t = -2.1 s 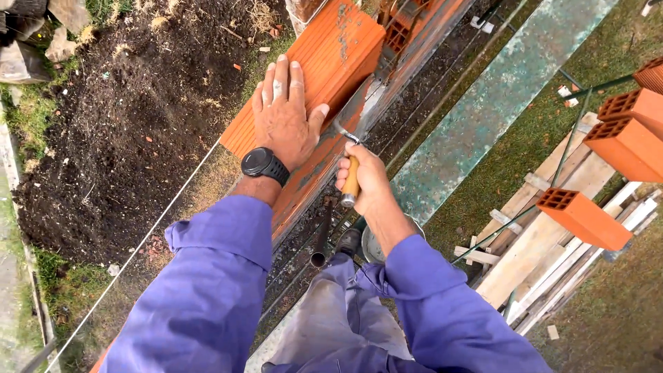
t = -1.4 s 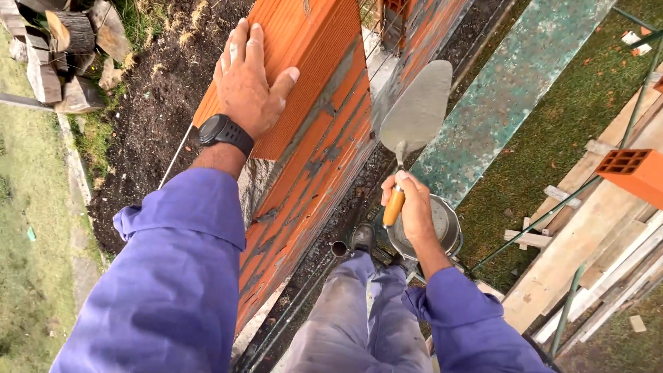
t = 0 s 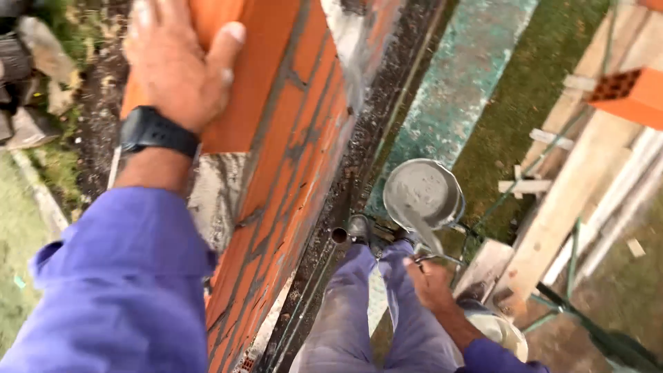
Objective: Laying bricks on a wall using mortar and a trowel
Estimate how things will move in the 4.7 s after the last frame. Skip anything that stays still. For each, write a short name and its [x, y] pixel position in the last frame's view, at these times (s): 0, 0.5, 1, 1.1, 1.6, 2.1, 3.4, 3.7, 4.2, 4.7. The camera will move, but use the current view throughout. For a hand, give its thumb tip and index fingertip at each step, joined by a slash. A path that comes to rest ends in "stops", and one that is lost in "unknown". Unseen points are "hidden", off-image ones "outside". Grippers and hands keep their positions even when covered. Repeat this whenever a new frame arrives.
steel trowel with yellow handle: [423, 233] [348, 108] [256, 190] [254, 206] [401, 224] [292, 94] outside outside outside outside
orange ribbed hollow brick: [223, 57] [229, 48] [219, 59] [216, 53] [217, 47] [215, 49] [188, 23] [187, 28] [193, 27] [192, 24]
left hand: [236, 28]/[186, 14] [225, 27]/outside [231, 27]/[194, 14] [230, 27]/[186, 2] [229, 26]/outside [228, 26]/outside [232, 31]/outside [230, 29]/outside [234, 30]/outside [237, 32]/outside
right hand: [407, 259]/[418, 279] [364, 124]/[358, 139] [266, 204]/[266, 221] [267, 230]/[268, 246] [417, 250]/[430, 245] [309, 105]/[306, 123] outside outside outside outside

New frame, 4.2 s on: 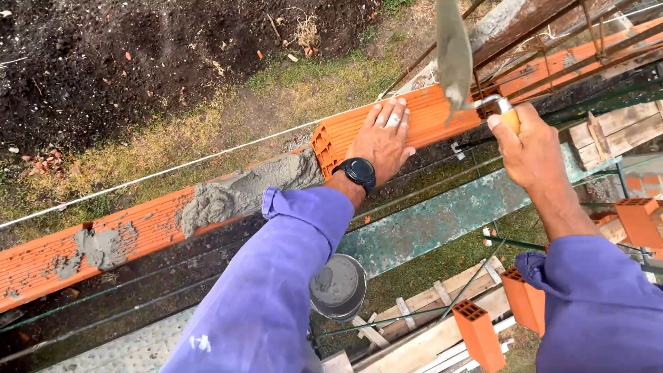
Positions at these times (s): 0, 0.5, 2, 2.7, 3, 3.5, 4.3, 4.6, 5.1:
steel trowel with yellow handle: [457, 78] [440, 86] [508, 146] [530, 141] [494, 140] [448, 154] [435, 100] [456, 94] [418, 113]
left hand: [415, 150]/[408, 111] [414, 151]/[408, 113] [414, 155]/[408, 114] [413, 155]/[407, 115] [412, 156]/[408, 115] [400, 157]/[401, 119] [369, 169]/[360, 133] stops
right hand: [494, 119]/[512, 129] [486, 125]/[498, 131] [487, 206]/[482, 204] [497, 203]/[486, 203] [480, 202]/[471, 209] [458, 212]/[451, 223] [439, 177]/[429, 177] [455, 174]/[444, 178] [441, 182]/[433, 183]

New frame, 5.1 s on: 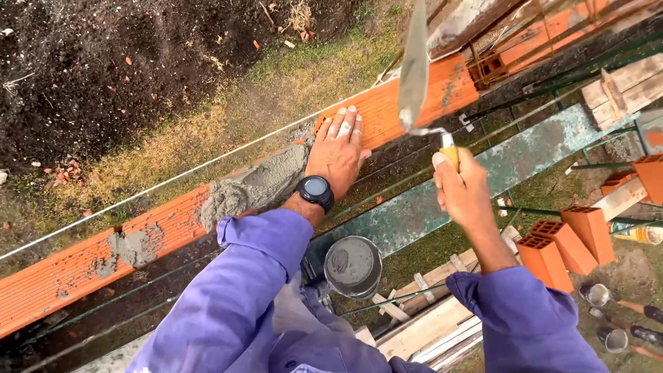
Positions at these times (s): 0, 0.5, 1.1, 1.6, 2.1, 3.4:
steel trowel with yellow handle: [413, 93] [456, 188] [384, 168] [336, 232] [383, 264] [430, 170]
orange ribbed hollow brick: [396, 107] [410, 112] [404, 130] [406, 130] [399, 132] [401, 124]
right hand: [441, 159]/[434, 161] [424, 214]/[420, 223] [357, 187]/[354, 192] [324, 266]/[323, 281] [373, 284]/[374, 301] [411, 190]/[393, 192]

